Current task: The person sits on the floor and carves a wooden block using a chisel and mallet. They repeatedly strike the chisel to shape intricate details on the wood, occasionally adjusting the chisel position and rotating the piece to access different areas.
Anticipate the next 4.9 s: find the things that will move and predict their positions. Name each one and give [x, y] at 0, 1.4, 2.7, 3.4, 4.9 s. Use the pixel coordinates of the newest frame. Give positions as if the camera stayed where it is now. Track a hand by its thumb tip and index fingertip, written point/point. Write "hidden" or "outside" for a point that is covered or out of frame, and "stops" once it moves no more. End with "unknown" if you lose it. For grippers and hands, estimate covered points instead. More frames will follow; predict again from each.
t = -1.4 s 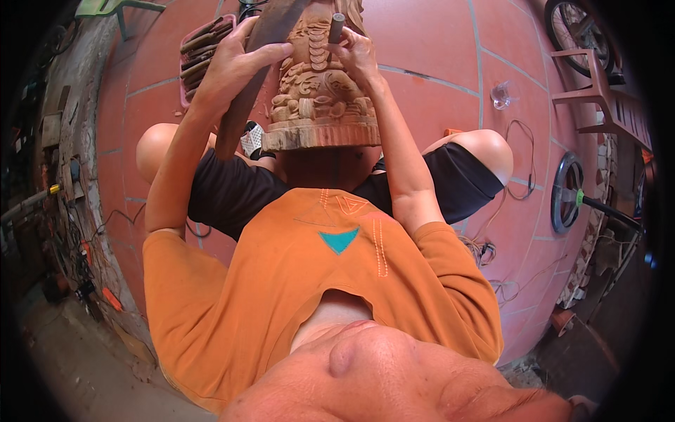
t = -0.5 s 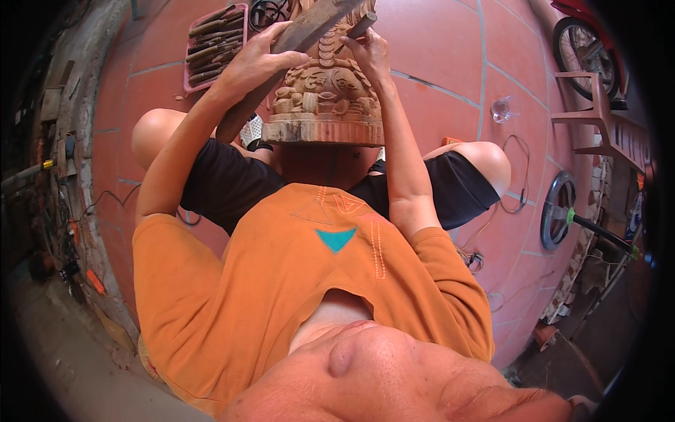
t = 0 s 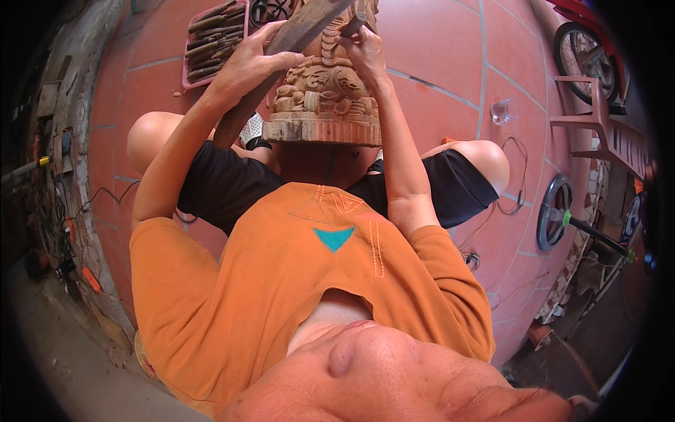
long wooden mallet: [276, 53] [290, 46] [282, 47] [279, 48] [257, 74]
left hand: [301, 58]/[291, 29] [299, 61]/[296, 18] [296, 59]/[289, 17] [296, 62]/[288, 18] [295, 45]/[293, 16]

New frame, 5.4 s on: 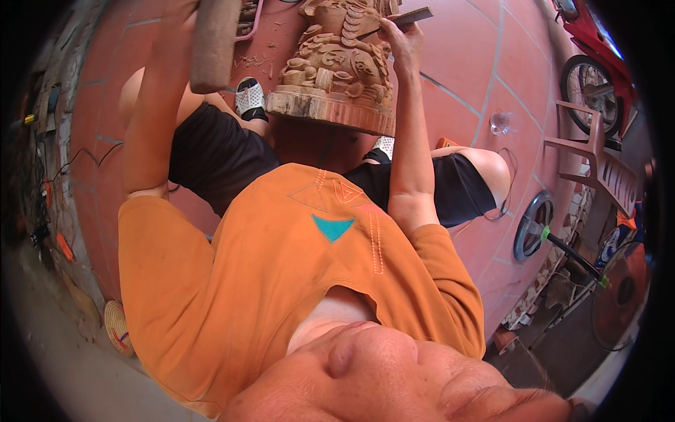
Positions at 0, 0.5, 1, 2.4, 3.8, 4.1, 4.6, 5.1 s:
long wooden mallet: [217, 26] [195, 23] [219, 16] [225, 21] [252, 32] [277, 33] [345, 28] [354, 29]
carving chisel: [397, 21] [396, 24] [398, 29] [390, 22] [392, 34] [390, 34] [386, 36] [385, 40]
left hand: outside outside outside outside outside [338, 18]/outside [352, 49]/outside [355, 51]/outside
right hand: [383, 19]/[387, 19] [379, 22]/[387, 19] [382, 28]/[389, 23] [375, 25]/[386, 18] [379, 42]/[382, 28] [373, 45]/[380, 32] [369, 45]/[372, 36] [368, 43]/[365, 29]

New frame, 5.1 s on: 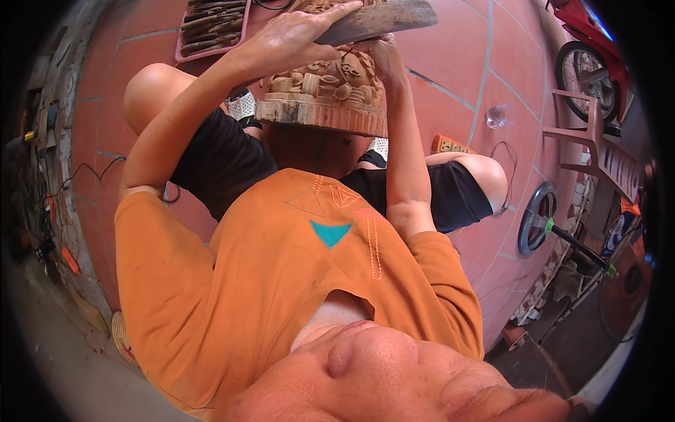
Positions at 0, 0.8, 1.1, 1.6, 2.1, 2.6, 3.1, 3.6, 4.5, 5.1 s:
carving chisel: [369, 40] [366, 39] [366, 39] [364, 43] [362, 42] [366, 41] [362, 44] [363, 45] [355, 38] [358, 45]
right hand: [352, 45]/[348, 31] [355, 47]/[363, 38] [354, 49]/[361, 40] [351, 50]/[352, 36] [348, 50]/[349, 40] [353, 51]/[360, 42] [350, 55]/[351, 41] [351, 60]/[354, 47] [338, 46]/[344, 41] [343, 52]/[348, 46]

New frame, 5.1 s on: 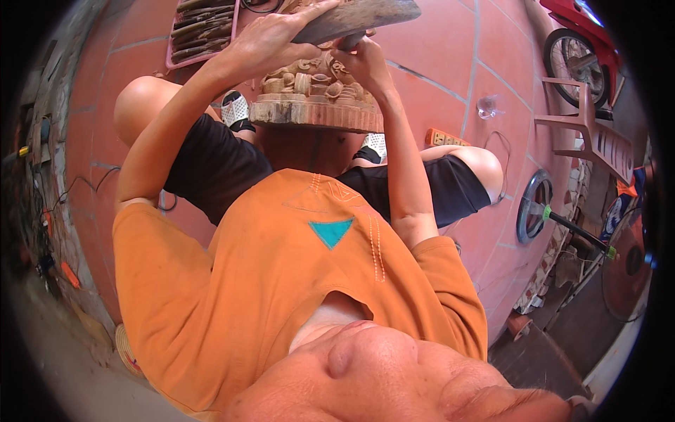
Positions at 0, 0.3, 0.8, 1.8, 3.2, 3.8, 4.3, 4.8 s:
long wooden mallet: [316, 30] [323, 33] [323, 47] [330, 47] [335, 48] [328, 55] stops
carving chisel: [348, 43] [356, 48] [363, 59] [354, 60] [356, 63] [358, 68] stops
left hand: [322, 50]/outside [324, 56]/[339, 2] [317, 66]/[347, 19] [326, 66]/[352, 13] [323, 69]/[360, 21] [322, 73]/[360, 29] [324, 73]/[359, 28] [318, 75]/[357, 33]
right hand: [333, 51]/[339, 44] [338, 57]/[341, 50] [341, 63]/[341, 57] [340, 60]/[340, 59] [341, 64]/[341, 57] [341, 67]/[339, 62] [343, 68]/[341, 62] [347, 68]/[344, 64]

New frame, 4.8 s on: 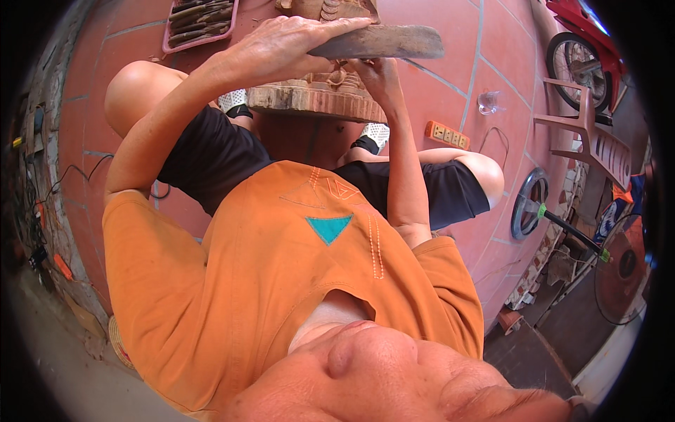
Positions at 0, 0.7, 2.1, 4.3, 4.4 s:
long wooden mallet: [335, 45] [313, 15] [266, 17] [283, 16] [284, 16]
carving chisel: [365, 61] [385, 46] [346, 14] stops
left hand: [323, 61]/[366, 20] [321, 35]/outside [301, 25]/outside [306, 25]/outside [307, 25]/outside
right hand: [351, 56]/[348, 51] [365, 50]/[366, 47] [339, 20]/[341, 7] [332, 24]/[341, 18] [332, 25]/[341, 19]

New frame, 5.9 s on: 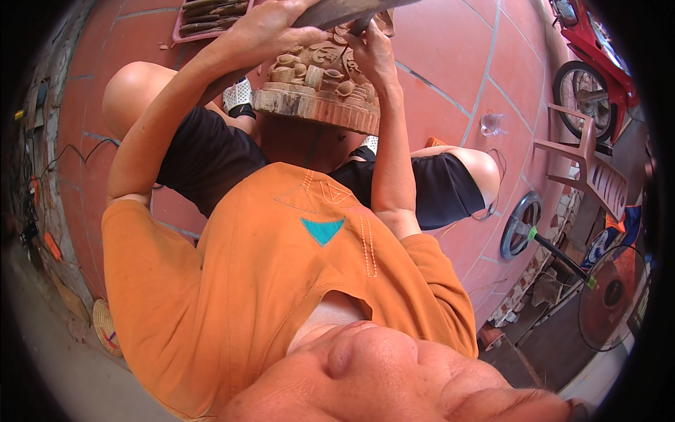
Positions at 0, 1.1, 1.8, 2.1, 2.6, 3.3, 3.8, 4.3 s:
long wooden mallet: [298, 23] [295, 25] [305, 31] [294, 39] [312, 48] [305, 51] [306, 54] [310, 55]
carving chisel: [358, 27] [354, 29] [354, 31] [348, 29] [350, 28] [348, 33] [352, 35] [353, 41]
left hand: [320, 36]/outside [332, 40]/outside [317, 45]/outside [317, 55]/[312, 33] [328, 75]/[314, 26] [317, 77]/[305, 20] [320, 81]/[309, 23] [317, 84]/[309, 28]
right hand: [346, 36]/[353, 28] [339, 35]/[348, 29] [341, 35]/[349, 29] [333, 38]/[339, 25] [335, 39]/[341, 28] [337, 44]/[342, 31] [338, 48]/[343, 37] [340, 49]/[347, 38]

